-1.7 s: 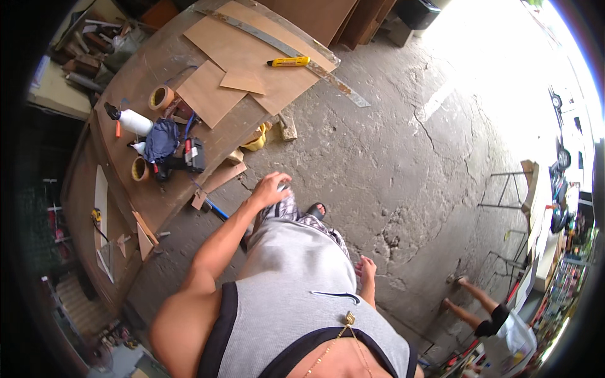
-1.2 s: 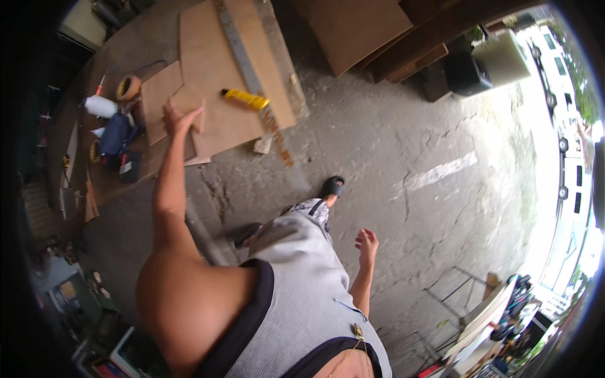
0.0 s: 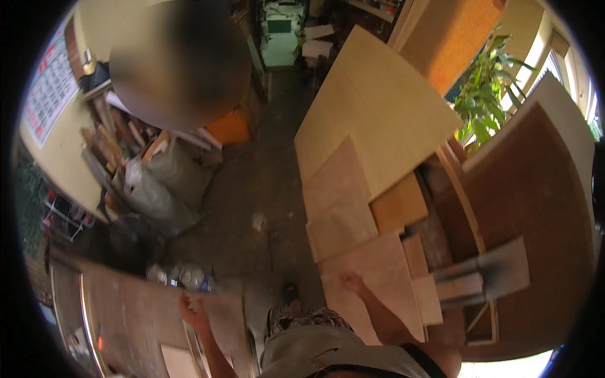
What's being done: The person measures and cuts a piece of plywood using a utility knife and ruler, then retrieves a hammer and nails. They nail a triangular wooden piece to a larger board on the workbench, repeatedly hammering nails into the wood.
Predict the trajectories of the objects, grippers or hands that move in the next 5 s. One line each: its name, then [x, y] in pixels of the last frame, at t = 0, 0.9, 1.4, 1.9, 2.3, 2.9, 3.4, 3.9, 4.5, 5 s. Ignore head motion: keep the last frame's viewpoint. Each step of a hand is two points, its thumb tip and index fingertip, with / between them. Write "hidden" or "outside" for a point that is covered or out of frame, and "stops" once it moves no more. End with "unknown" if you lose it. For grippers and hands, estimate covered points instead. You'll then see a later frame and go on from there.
yellow and silver staple gun: hidden [379, 31] [379, 31] [379, 33] [376, 33] [295, 53] [253, 107] [285, 255] outside hidden
left hand: [198, 301]/[182, 296] [236, 146]/[234, 148] [263, 74]/[260, 78] [273, 72]/[272, 75] [287, 72]/[285, 75] [300, 99]/[301, 102] [275, 117]/[282, 138] [287, 228]/[295, 265] outside unknown
right hand: [339, 281]/[336, 279] [301, 99]/[303, 104] [297, 85]/[298, 88] [382, 38]/[388, 37] [378, 38]/[385, 38] [285, 53]/[293, 57] [262, 102]/[255, 116] [265, 234]/[262, 252] outside unknown

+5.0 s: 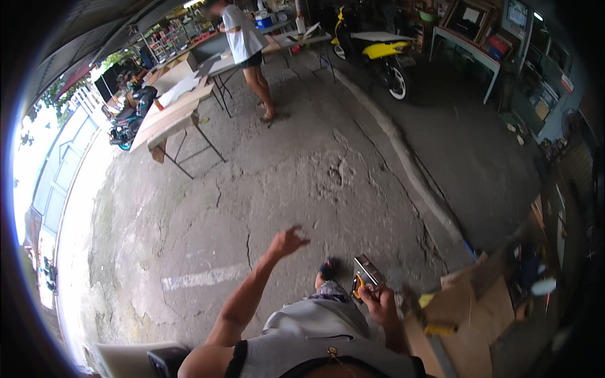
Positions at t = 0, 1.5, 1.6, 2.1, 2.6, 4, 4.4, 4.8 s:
yellow and silver staple gun: [367, 279] [546, 175] [553, 180] [553, 226] [556, 219] stops
triangular plywood piece: hidden [540, 209] [540, 209] [540, 209] [543, 205] [558, 203] [561, 186] [561, 186]
left hand: [308, 244]/[300, 230] [532, 174]/[543, 182] [546, 182]/[553, 192] [547, 227]/[552, 237] [534, 211]/[536, 220] [532, 209]/[531, 216] [536, 207]/[540, 214] [541, 205]/[543, 210]
right hand: [359, 290]/[361, 289] [538, 174]/[545, 182] [544, 174]/[550, 184] [519, 208]/[513, 215] [522, 211]/[519, 224] [534, 205]/[534, 210] [530, 208]/[532, 211] [529, 209]/[536, 210]

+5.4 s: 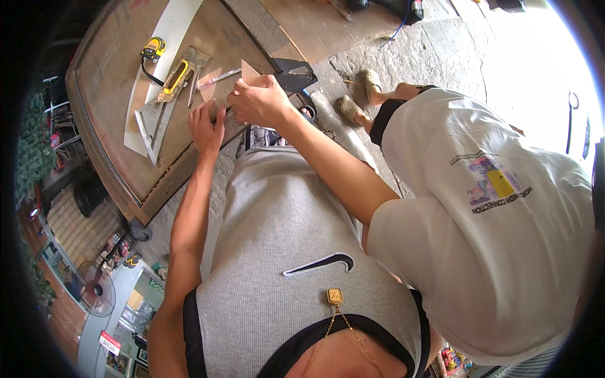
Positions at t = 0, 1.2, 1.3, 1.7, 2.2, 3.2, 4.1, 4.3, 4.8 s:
triangular plywood piece: [250, 74] [250, 74] [250, 74] [250, 74] [250, 74] [250, 74] [250, 74] [250, 74] [292, 73]
right hand: [246, 111]/[244, 104] [285, 81]/[284, 74] [290, 85]/[285, 76] [300, 98]/[280, 94] [290, 99]/[279, 90] outside [356, 74]/[346, 64] [396, 83]/[389, 75] [314, 86]/[317, 75]

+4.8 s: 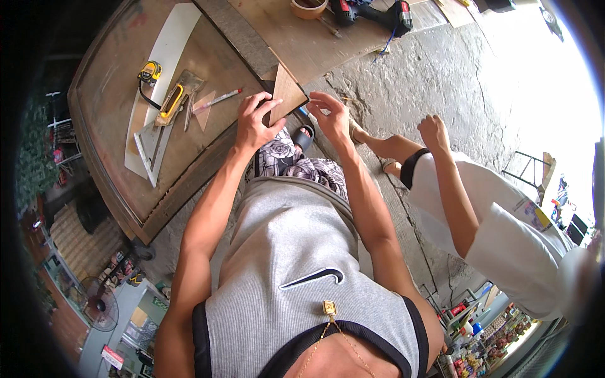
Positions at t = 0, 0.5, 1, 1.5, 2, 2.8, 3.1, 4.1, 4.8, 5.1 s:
triangular plywood piece: [286, 94] [287, 90] [287, 88] [289, 87] [290, 88] [293, 90] [297, 85] [295, 101] stops
left hand: [281, 120]/[279, 99] [279, 119]/[280, 101] [280, 120]/[280, 103] [280, 110]/[280, 101] [278, 107]/[284, 89] [277, 109]/[282, 89] [276, 105]/[281, 88] [264, 103]/[274, 77] [263, 105]/[273, 71] [264, 103]/[275, 72]
right hand: [309, 107]/[312, 96] [306, 107]/[307, 99] [306, 108]/[307, 99] [306, 104]/[308, 99] [305, 104]/[307, 99] [303, 102]/[306, 97] [301, 102]/[302, 92] [291, 101]/[288, 89] [292, 102]/[290, 88] [325, 129]/[330, 119]

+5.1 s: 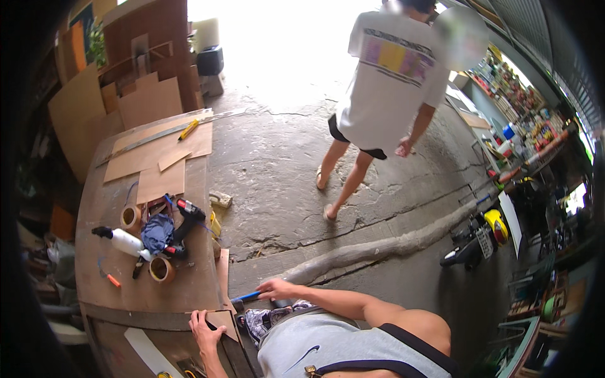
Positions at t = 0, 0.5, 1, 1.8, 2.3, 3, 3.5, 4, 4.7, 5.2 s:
left hand: [224, 331]/[205, 313] [220, 329]/[202, 315] [219, 331]/[199, 315] [256, 185]/[241, 169] [256, 130]/[248, 126] [210, 103]/[206, 105] [145, 120]/[141, 123] [93, 158]/[91, 161] [59, 188]/[60, 188] [43, 194]/[43, 196]
right hand: [262, 298]/[257, 289] [353, 302]/[355, 302] [345, 299]/[346, 300] [338, 200]/[340, 203] [347, 179]/[349, 183] [250, 88]/[251, 90] [184, 108]/[187, 109] [108, 139]/[110, 141] [74, 155]/[78, 153] [48, 140]/[48, 139]

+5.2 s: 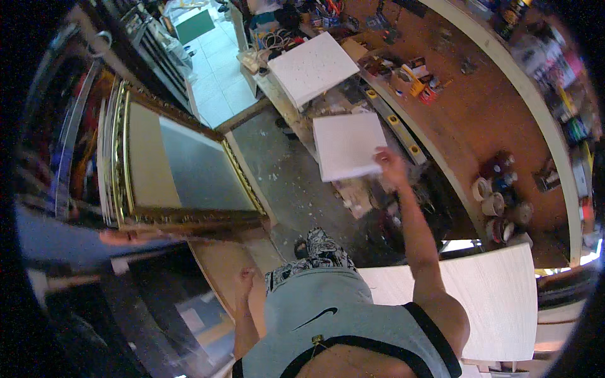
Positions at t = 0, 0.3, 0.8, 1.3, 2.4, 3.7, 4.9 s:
small cardboard nail box: [402, 82] [402, 82] [402, 86] [351, 84] [372, 231] outside hidden
hammer with black grip: hidden hidden hidden hidden [352, 158] outside hidden
left hand: [253, 272]/[251, 271] [223, 183]/[221, 181] [287, 14]/[286, 10] outside [374, 150]/[357, 151] outside unknown
right hand: [374, 159]/[376, 152] [397, 103]/[411, 95] [402, 108]/[410, 109] [345, 120]/[351, 125] [342, 252]/[352, 254] outside unknown

